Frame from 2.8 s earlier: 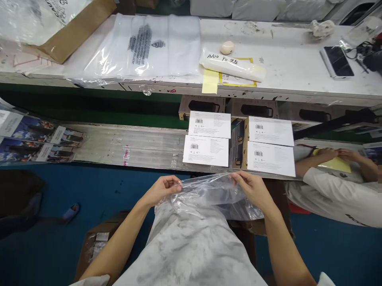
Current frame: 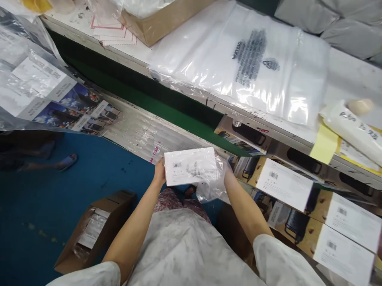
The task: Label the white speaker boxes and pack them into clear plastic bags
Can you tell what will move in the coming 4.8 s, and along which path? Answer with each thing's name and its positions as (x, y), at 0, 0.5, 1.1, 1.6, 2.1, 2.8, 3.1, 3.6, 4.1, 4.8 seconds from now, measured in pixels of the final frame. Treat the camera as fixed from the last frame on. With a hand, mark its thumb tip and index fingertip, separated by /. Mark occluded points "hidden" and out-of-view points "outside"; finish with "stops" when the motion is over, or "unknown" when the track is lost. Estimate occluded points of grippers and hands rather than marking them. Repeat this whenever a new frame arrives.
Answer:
white speaker box: hidden hidden (168, 171) (116, 112) (95, 110) stops
clear plastic bag: hidden hidden (168, 178) (119, 116) (95, 114) stops
clear plastic bag: (248, 60) (248, 60) (248, 60) (248, 60) (248, 60) (259, 70) (249, 80) (257, 95) (235, 189) (182, 212)

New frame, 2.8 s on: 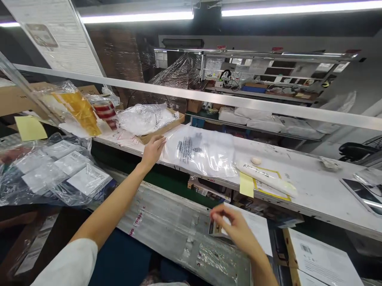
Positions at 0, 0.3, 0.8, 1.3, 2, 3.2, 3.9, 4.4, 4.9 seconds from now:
clear plastic bag: (194, 151) (192, 155) (191, 162) (177, 213) (150, 270) outside outside outside outside
left hand: (165, 142)/(168, 139) (180, 173)/(187, 171) (169, 148)/(165, 149) (133, 174)/(140, 173) (124, 258)/(160, 206) outside (256, 273)/(245, 265) (263, 274)/(249, 259) unknown
right hand: (211, 212)/(208, 216) (195, 160)/(186, 156) (197, 146)/(192, 143) (191, 169)/(196, 176) (177, 216)/(177, 224) unknown

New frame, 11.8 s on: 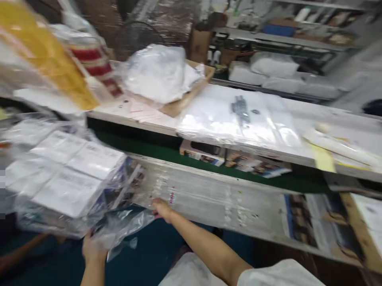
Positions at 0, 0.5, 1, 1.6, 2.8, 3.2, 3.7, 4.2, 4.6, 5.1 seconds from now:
white speaker box: hidden outside outside outside outside outside outside outside outside (321, 231)
clear plastic bag: (122, 228) (224, 244) (361, 246) outside outside outside outside outside outside (324, 254)
right hand: (148, 204)/(151, 200) (232, 240)/(228, 242) outside/(373, 228) outside outside outside outside outside outside (356, 250)/(326, 231)

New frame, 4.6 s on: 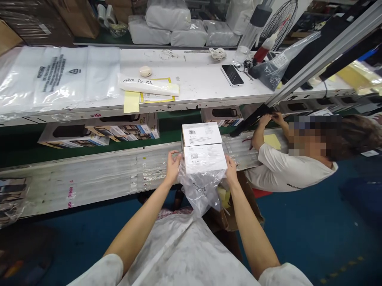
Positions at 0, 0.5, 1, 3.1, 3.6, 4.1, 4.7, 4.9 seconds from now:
white speaker box: (205, 159) (147, 164) (118, 157) hidden (155, 164) (137, 186) (106, 151) (100, 159)
clear plastic bag: (203, 181) (149, 181) (127, 182) hidden (162, 167) (140, 193) (111, 153) (105, 159)
clear plastic bag: hidden hidden hidden hidden hidden hidden (82, 202) (74, 199)
left hand: (182, 154)/(178, 154) (117, 156)/(113, 165) (85, 169)/(88, 176) unknown
right hand: (227, 155)/(222, 159) (173, 166)/(169, 161) (145, 146)/(151, 157) unknown

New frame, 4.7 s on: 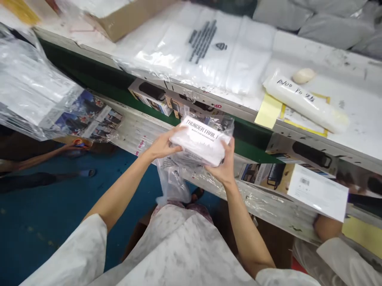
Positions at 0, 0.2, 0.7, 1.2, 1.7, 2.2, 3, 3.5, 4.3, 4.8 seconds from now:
white speaker box: (201, 141) (194, 146) (156, 126) (102, 100) (103, 103) stops
clear plastic bag: (201, 143) (194, 146) (157, 126) (102, 98) (103, 103) stops
clear plastic bag: (172, 183) (170, 178) (133, 169) (1, 132) (121, 154) (239, 184) (284, 196) (311, 253) (374, 261) outside
left hand: (184, 146)/(185, 132) (171, 142)/(174, 145) (105, 102)/(114, 105) outside (98, 131)/(119, 112) (223, 157)/(218, 157) (233, 157)/(219, 156) unknown
right hand: (202, 163)/(221, 140) (198, 168)/(217, 141) (151, 144)/(152, 120) (87, 116)/(92, 91) (119, 137)/(133, 147) (263, 184)/(263, 185) outside/(363, 193) (356, 198)/(353, 219) unknown

